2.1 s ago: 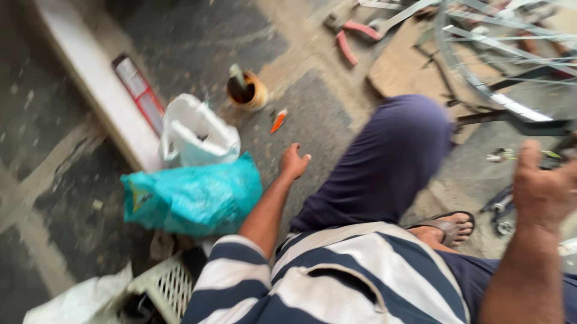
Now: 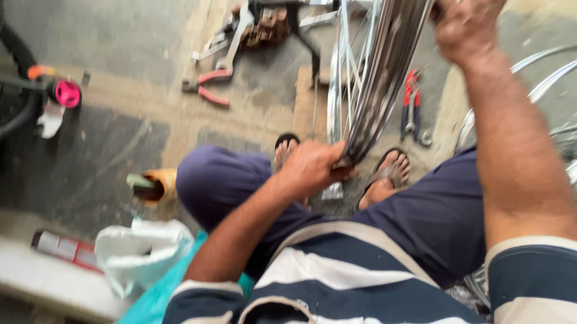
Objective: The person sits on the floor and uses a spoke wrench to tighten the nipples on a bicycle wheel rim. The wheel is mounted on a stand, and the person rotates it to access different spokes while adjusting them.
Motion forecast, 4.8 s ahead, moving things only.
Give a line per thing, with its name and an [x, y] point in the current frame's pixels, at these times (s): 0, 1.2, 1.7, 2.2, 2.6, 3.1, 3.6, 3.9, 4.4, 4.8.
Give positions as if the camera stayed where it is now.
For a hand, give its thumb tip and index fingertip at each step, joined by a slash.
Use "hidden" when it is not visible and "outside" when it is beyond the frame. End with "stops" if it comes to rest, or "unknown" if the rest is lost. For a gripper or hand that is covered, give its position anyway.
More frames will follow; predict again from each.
chrome spoked bicycle wheel: [370, 63] [332, 12] outside [379, 51] [390, 88] [393, 91] [394, 89] [394, 90] [396, 91] [313, 86]
left hand: [357, 172]/[344, 154] [285, 13]/outside [332, 133]/[344, 113] [324, 170]/[320, 160] [341, 176]/[337, 161] [345, 178]/[340, 162] [345, 177]/[339, 163] [344, 176]/[341, 166] [346, 183]/[345, 174] [303, 138]/[305, 125]
right hand: [456, 9]/[448, 2] [381, 3]/outside outside unknown

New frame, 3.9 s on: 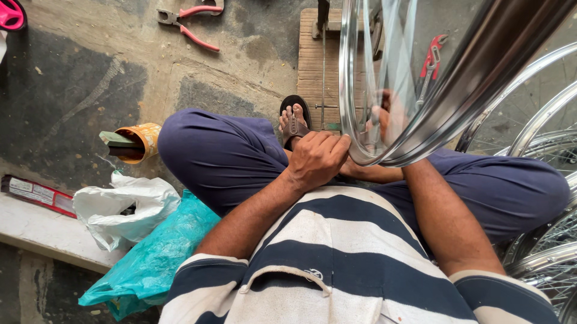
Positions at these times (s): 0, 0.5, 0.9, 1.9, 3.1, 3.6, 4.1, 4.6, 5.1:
chrome spoked bicycle wheel: [415, 59] [420, 62] [326, 41] [435, 33] [444, 34] [445, 31] [434, 0] [427, 7] outside
small round metal spoke wrench: hidden hidden hidden [384, 100] [363, 105] [360, 111] [353, 123] [356, 126] [365, 121]
left hand: [347, 148]/[345, 138] [351, 157]/[351, 148] [308, 103]/[311, 87] [355, 82]/[353, 64] [362, 83]/[368, 75] [369, 94]/[369, 82] [364, 122]/[365, 112] [370, 128]/[376, 108] [379, 123]/[377, 102]
right hand: [376, 104]/[377, 95] [385, 105]/[387, 101] [418, 114]/[441, 112] [390, 92]/[385, 85] [373, 106]/[371, 97] [369, 113]/[372, 100] [370, 145]/[369, 134] [372, 146]/[376, 141] [374, 141]/[379, 140]

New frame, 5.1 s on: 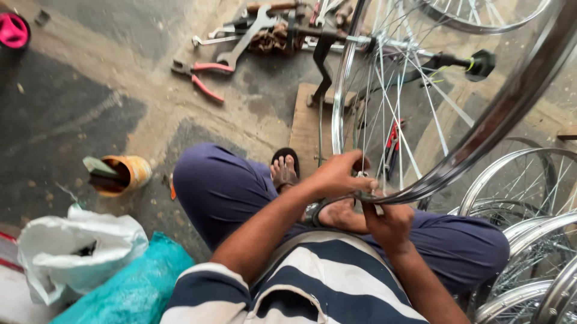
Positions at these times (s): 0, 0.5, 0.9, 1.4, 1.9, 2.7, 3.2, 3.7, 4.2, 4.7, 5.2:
chrome spoked bicycle wheel: [428, 76] [419, 95] [408, 123] [417, 123] [418, 113] [420, 102] [415, 115] [410, 123] [412, 134] [412, 96] [407, 94]
small round metal spoke wrench: [362, 177] [359, 171] [356, 167] [363, 173] [363, 170] [371, 181] [350, 160] [357, 168] [360, 172] [360, 176] [360, 179]
left hand: [371, 182]/[368, 166] [362, 166]/[369, 158] [361, 173]/[363, 157] [363, 181]/[363, 165] [373, 175]/[365, 161] [368, 188]/[383, 175] [356, 165]/[356, 152] [361, 179]/[362, 162] [367, 178]/[363, 169] [367, 182]/[363, 170] [357, 182]/[371, 170]
right hand: [365, 196]/[370, 195] [375, 200]/[379, 197] [378, 197]/[383, 194] [373, 202]/[383, 196] [365, 194]/[368, 188] [379, 201]/[384, 193] [382, 199]/[388, 195] [380, 200]/[386, 194] [370, 200]/[372, 195] [375, 202]/[379, 196] [364, 196]/[369, 193]

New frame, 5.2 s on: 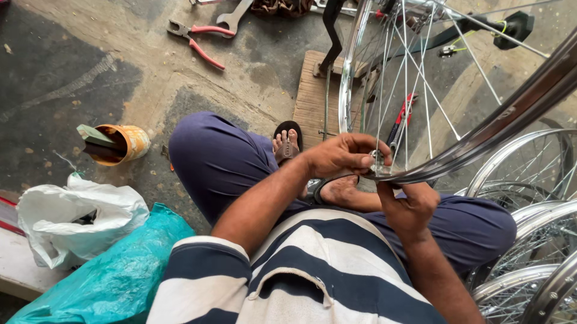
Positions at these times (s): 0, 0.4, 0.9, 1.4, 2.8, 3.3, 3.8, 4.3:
chrome spoked bicycle wheel: [437, 67] [435, 87] [429, 92] [445, 89] [434, 94] [432, 91] [451, 41] [458, 44]
small round metal spoke wrench: [376, 159] [358, 132] [372, 149] [377, 151] [368, 145] [376, 153] [378, 162] [377, 161]
left hand: [373, 162]/[388, 151] [367, 137]/[369, 126] [371, 162]/[378, 144] [385, 157]/[374, 143] [370, 149]/[372, 134] [370, 154]/[383, 146] [375, 160]/[384, 151] [383, 163]/[389, 152]
right hand: [379, 177]/[385, 175] [384, 179]/[394, 174] [386, 179]/[400, 174] [376, 176]/[381, 171] [385, 177]/[400, 173] [390, 177]/[402, 173] [391, 183]/[398, 176] [380, 179]/[385, 175]

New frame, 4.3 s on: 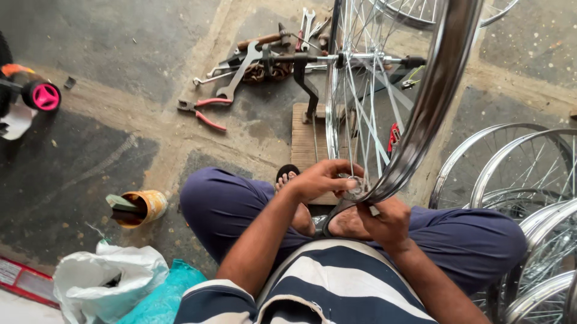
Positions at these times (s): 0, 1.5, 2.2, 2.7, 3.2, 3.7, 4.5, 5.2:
chrome spoked bicycle wheel: [392, 76] [394, 87] [388, 80] [377, 67] [379, 80] [383, 134] [388, 132] [397, 126]
small round metal spoke wrench: [354, 185] [358, 184] hidden hidden hidden hidden [368, 171] [355, 175]
left hand: [358, 186]/[364, 175] [363, 187]/[362, 171] [335, 175]/[336, 163] [345, 161]/[344, 150] [376, 182]/[367, 175] [335, 205]/[335, 196] [348, 221]/[343, 206] [350, 158]/[349, 151]
right hand: [361, 201]/[364, 197] [366, 202]/[369, 196] [345, 180]/[346, 165] [332, 185]/[335, 168] [352, 180]/[357, 173] [363, 169]/[361, 169] [367, 173]/[369, 162] [354, 178]/[353, 172]

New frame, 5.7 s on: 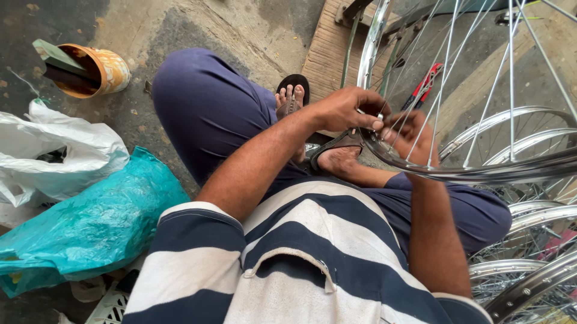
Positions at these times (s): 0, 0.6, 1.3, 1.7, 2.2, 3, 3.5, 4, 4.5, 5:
chrome spoked bicycle wheel: [473, 76] [480, 64] [472, 68] [470, 68] [474, 68] [478, 70] [477, 73] [473, 73] [464, 87] [468, 98]
small round metal spoke wrench: [380, 119] [388, 132] [384, 114] [389, 123] [391, 122] [406, 139] [389, 86] [388, 118] [405, 119] hidden
left hand: [384, 123]/[386, 111] [393, 141]/[394, 123] [386, 123]/[394, 105] [385, 131]/[404, 117] [401, 129]/[390, 112] [406, 146]/[418, 128] [394, 108]/[402, 90] [390, 130]/[390, 108] [406, 121]/[391, 101] [414, 131]/[401, 106]
right hand: [385, 128]/[391, 117] [377, 148]/[388, 154] [398, 153]/[403, 150] [407, 159]/[420, 155] [390, 152]/[396, 147] [394, 153]/[402, 154] [407, 156]/[413, 153] [410, 155]/[416, 153] [384, 142]/[391, 143] [390, 145]/[397, 143]

